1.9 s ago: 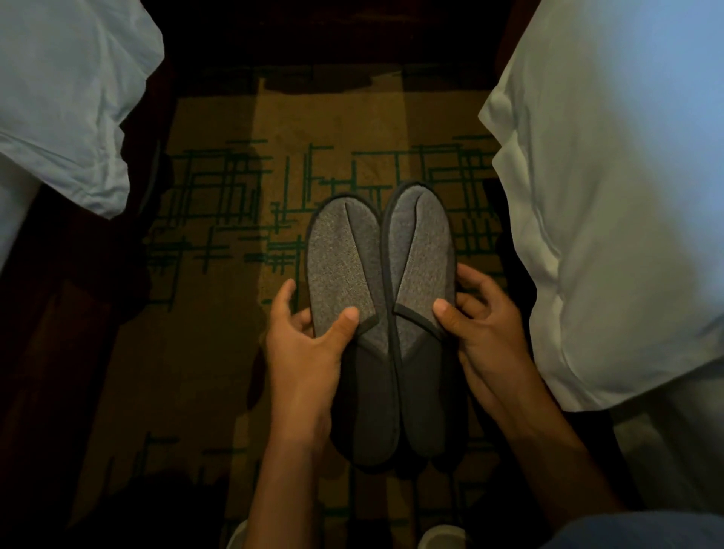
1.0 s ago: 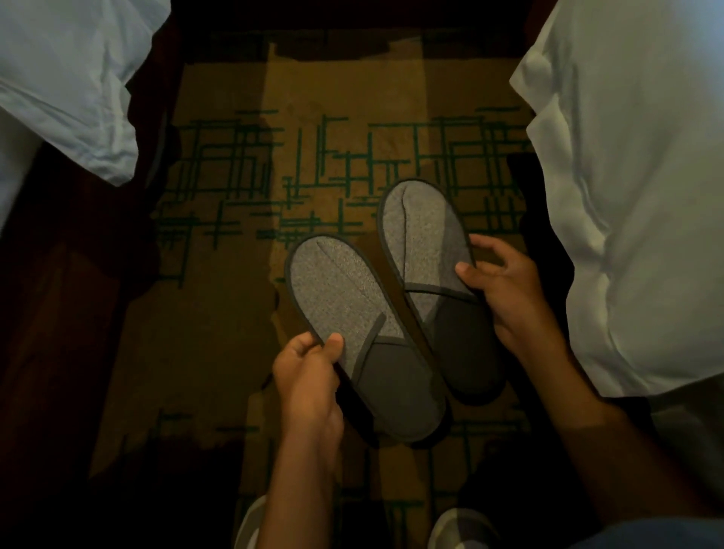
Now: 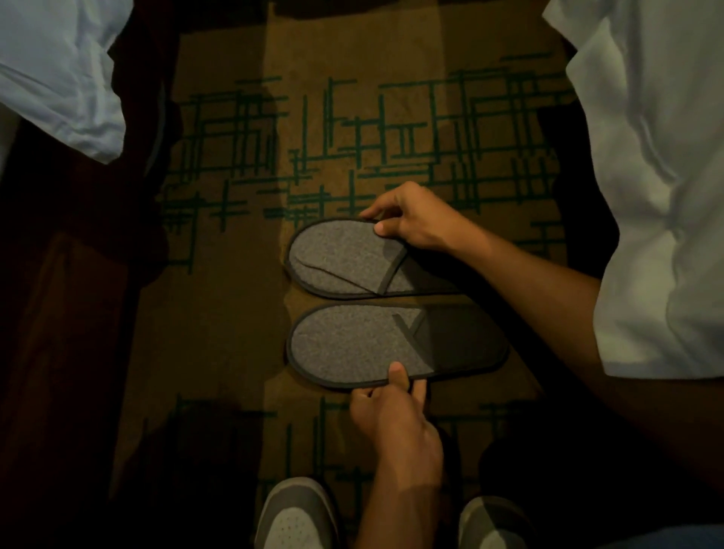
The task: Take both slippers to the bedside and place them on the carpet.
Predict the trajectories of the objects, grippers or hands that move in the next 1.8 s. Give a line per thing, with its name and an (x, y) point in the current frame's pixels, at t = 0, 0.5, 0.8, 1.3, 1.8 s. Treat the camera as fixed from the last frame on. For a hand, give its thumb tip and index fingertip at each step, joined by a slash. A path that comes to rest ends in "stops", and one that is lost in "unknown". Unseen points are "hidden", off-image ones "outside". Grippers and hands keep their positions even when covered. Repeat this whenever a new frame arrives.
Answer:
left hand: (405, 372)/(383, 373) (396, 366)/(398, 374) (390, 366)/(392, 375) (385, 366)/(394, 383) (384, 373)/(396, 399)
right hand: (377, 230)/(364, 217) (362, 266)/(358, 222) (368, 263)/(357, 220) (365, 259)/(376, 226) (417, 231)/(423, 221)

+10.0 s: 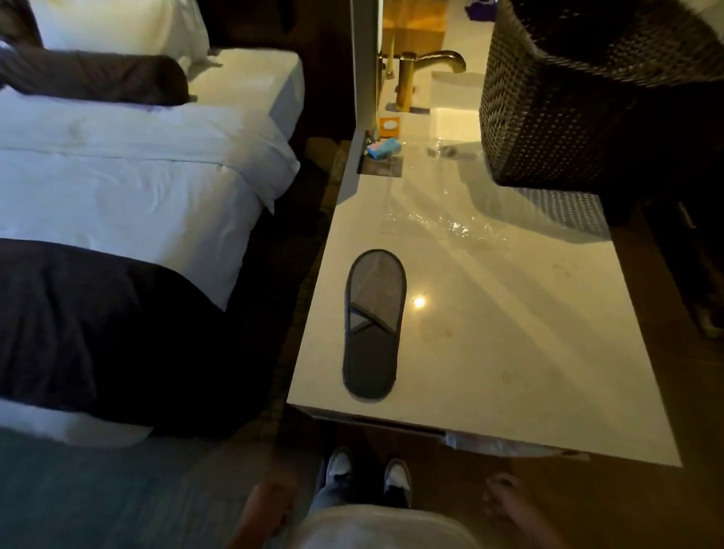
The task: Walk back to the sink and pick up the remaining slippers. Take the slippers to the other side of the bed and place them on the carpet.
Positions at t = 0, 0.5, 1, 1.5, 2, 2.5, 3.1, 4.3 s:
gray slipper with dark trim: (373, 323) (373, 323) (373, 323) (375, 323) (383, 321) (367, 346) (290, 343) (210, 205)

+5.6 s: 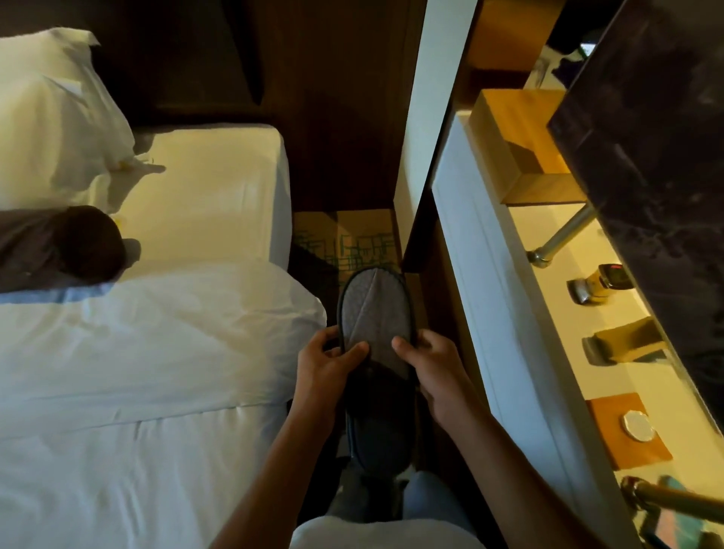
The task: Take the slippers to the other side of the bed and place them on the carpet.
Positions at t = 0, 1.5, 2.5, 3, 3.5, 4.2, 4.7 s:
gray slipper with dark trim: (377, 369) (380, 335) (378, 360) (382, 358) (384, 362) (390, 358) (391, 363)
left hand: (366, 345)/(353, 330) (374, 327)/(369, 323) (373, 353)/(371, 351) (375, 350)/(380, 349) (379, 353)/(375, 347) (368, 355)/(360, 344) (360, 354)/(358, 350)
right hand: (390, 337)/(392, 337) (384, 325)/(386, 327) (381, 353)/(388, 343) (382, 351)/(381, 348) (382, 354)/(377, 351) (390, 354)/(394, 344) (396, 358)/(395, 354)

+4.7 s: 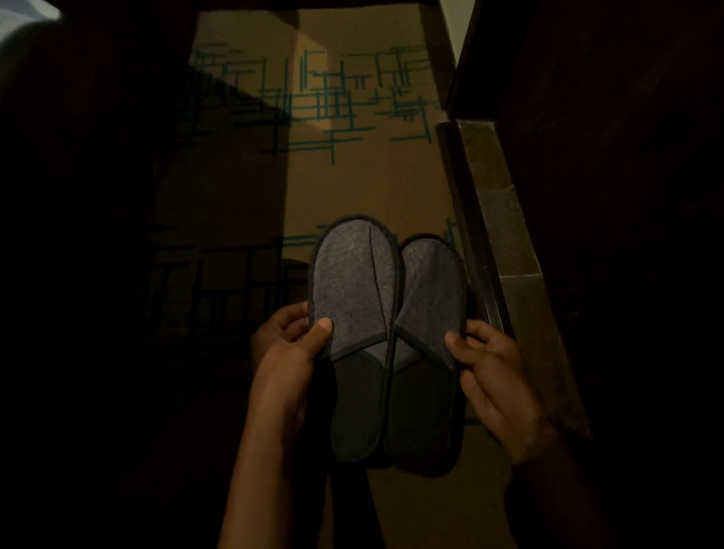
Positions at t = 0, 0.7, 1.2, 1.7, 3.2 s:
gray slipper with dark trim: (428, 351) (402, 370) (377, 379) (369, 356) (367, 343)
gray slipper with dark trim: (356, 340) (335, 314) (357, 283) (365, 277) (362, 274)
left hand: (325, 322)/(319, 307) (299, 295)/(300, 278) (339, 258)/(339, 244) (361, 259)/(367, 244) (343, 266)/(340, 258)
right hand: (444, 336)/(441, 323) (417, 379)/(425, 359) (380, 402)/(387, 408) (354, 383)/(353, 386) (364, 382)/(347, 399)

